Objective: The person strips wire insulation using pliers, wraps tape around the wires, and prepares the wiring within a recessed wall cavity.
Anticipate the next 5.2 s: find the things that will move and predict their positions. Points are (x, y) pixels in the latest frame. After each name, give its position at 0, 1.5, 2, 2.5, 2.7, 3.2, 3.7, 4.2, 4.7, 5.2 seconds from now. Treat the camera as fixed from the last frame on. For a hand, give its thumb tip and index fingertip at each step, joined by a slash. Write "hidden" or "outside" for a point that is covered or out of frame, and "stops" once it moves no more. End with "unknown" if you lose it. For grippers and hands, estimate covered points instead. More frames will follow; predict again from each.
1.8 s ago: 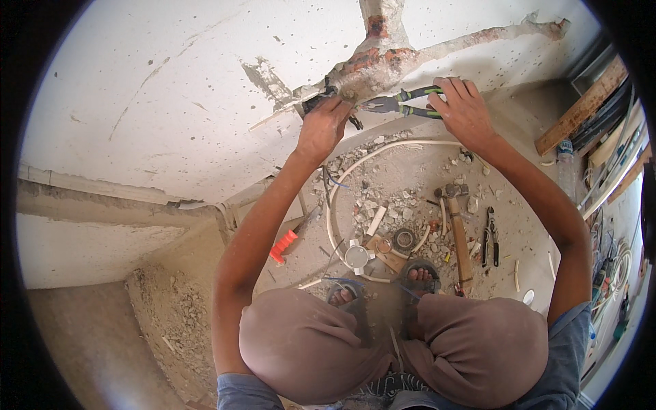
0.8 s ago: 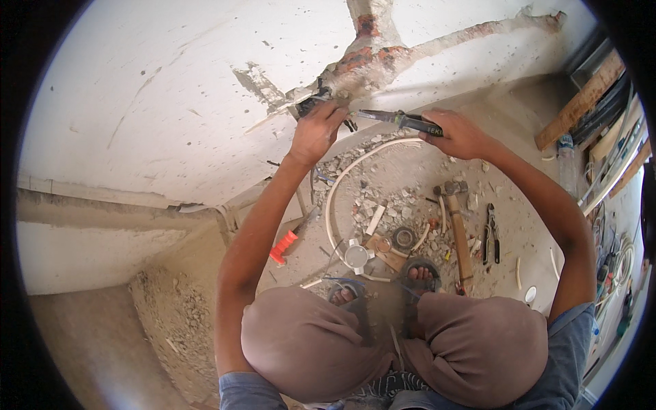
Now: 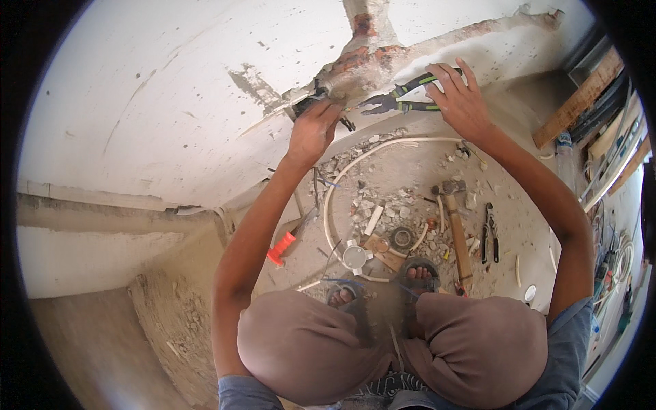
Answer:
green and black pliers: (400, 98) (414, 103) (395, 96) (399, 118) (399, 135) (399, 107) (400, 123) (400, 140) (413, 135) (403, 130)
right hand: (437, 95)/(431, 86) (453, 109)/(445, 97) (438, 93)/(428, 85) (427, 134)/(430, 123) (423, 141)/(428, 157) (436, 126)/(422, 94) (422, 138)/(418, 113) (422, 147)/(412, 175) (429, 156)/(417, 158) (404, 157)/(401, 151)

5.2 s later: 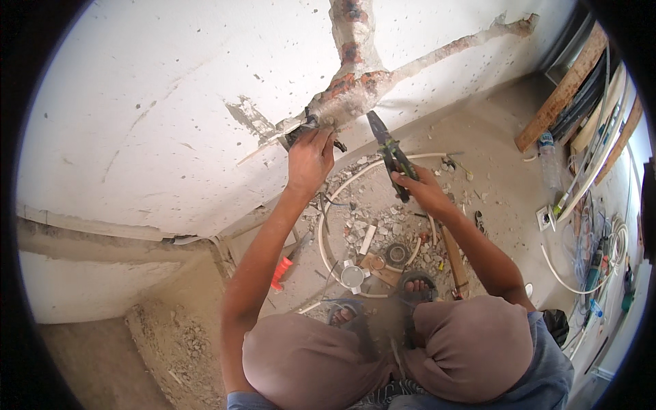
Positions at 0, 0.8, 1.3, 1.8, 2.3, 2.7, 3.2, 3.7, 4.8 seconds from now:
green and black pliers: (391, 152) (372, 143) (371, 140) (371, 140) (371, 146) (457, 178) (508, 232) (507, 225) (507, 225)
black electrical tape roll: (397, 254) (397, 254) (397, 254) (397, 254) (397, 254) (397, 254) (397, 254) (397, 254) (370, 237)
left hand: (330, 138)/(330, 130) (332, 133)/(330, 129) (331, 133)/(330, 130) (328, 137)/(327, 125) (301, 147)/(299, 122) (367, 216)/(373, 211) (396, 318)/(397, 312) (387, 324)/(382, 322) (381, 253)/(367, 221)
right hand: (393, 176)/(389, 171) (374, 164)/(382, 160) (377, 159)/(382, 146) (369, 157)/(379, 153) (365, 161)/(373, 171) (454, 195)/(458, 193) (508, 248)/(518, 238) (460, 239)/(460, 235) (390, 233)/(386, 219)

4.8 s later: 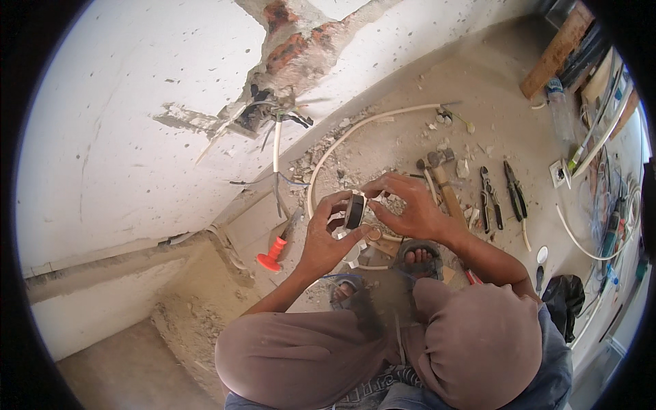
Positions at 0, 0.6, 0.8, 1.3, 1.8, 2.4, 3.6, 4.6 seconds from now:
black electrical tape roll: (355, 211) (356, 213) (348, 202) (355, 213) (354, 216) (356, 217) (360, 204) (320, 106)
left hand: (367, 229)/(350, 194) (373, 234)/(357, 192) (370, 221)/(346, 183) (375, 233)/(356, 191) (371, 236)/(356, 193) (374, 239)/(359, 194) (345, 196)/(344, 195) (282, 105)/(280, 104)
right hand: (374, 206)/(367, 192) (368, 197)/(369, 196) (364, 203)/(362, 197) (375, 206)/(373, 198) (371, 208)/(371, 200) (368, 206)/(372, 195) (365, 223)/(361, 206) (321, 127)/(327, 109)

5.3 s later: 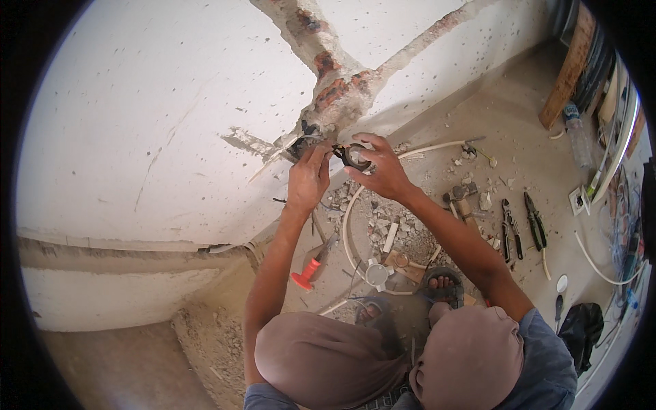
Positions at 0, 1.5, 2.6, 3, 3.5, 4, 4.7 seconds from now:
black electrical tape roll: (358, 157) (346, 144) (357, 156) (355, 140) (356, 155) (361, 159) (364, 158)
left hand: (328, 154)/(330, 146) (332, 153)/(338, 145) (342, 151)/(341, 142) (339, 156)/(337, 148) (337, 154)/(342, 142) (340, 146)/(342, 138) (339, 150)/(340, 143)
right hand: (349, 168)/(359, 157) (351, 148)/(344, 141) (363, 167)/(363, 155) (358, 158)/(363, 141) (352, 161)/(351, 148) (359, 167)/(361, 158) (368, 170)/(370, 160)

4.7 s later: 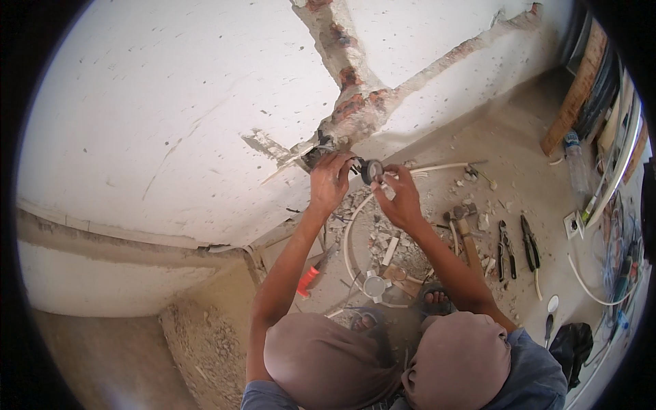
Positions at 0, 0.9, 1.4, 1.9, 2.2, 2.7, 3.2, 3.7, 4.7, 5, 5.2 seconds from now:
black electrical tape roll: (372, 172) (360, 146) (374, 172) (369, 176) (367, 175) (368, 152) (368, 171) (362, 169) (364, 179) stops
right hand: (375, 184)/(378, 174) (366, 166)/(360, 147) (362, 178)/(367, 167) (358, 179)/(363, 166) (362, 187)/(369, 180) (369, 174)/(369, 158) (365, 167)/(365, 160) (359, 173)/(363, 157) (355, 190)/(366, 172) (360, 195)/(369, 188) (363, 189)/(368, 183)

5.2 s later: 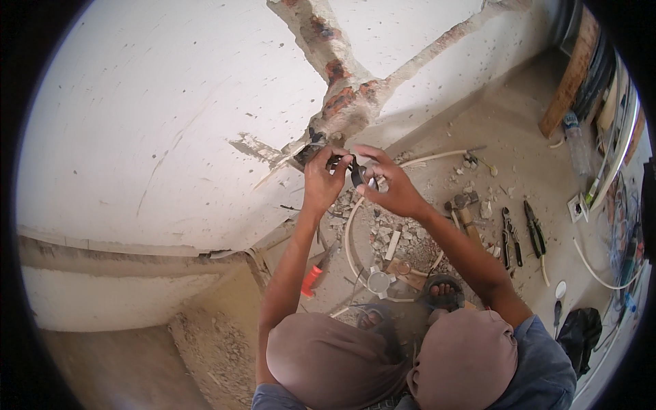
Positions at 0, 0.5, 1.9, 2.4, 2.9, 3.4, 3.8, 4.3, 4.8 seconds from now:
black electrical tape roll: (362, 177) (352, 137) (352, 163) (345, 141) (353, 147) (357, 161) (409, 202) (527, 182) hidden
left hand: (348, 156)/(345, 154) (342, 158)/(341, 155) (340, 157)/(326, 143) (351, 160)/(334, 150) (343, 154)/(337, 146) (347, 146)/(344, 143) (346, 151)/(342, 145) (343, 155)/(345, 151) (343, 144)/(346, 151)
right hand: (359, 185)/(363, 179) (363, 155)/(359, 142) (345, 170)/(350, 166) (359, 158)/(354, 147) (352, 159)/(355, 151) (347, 162)/(349, 155) (398, 210)/(397, 200) (520, 181)/(524, 178) (516, 178)/(522, 164)

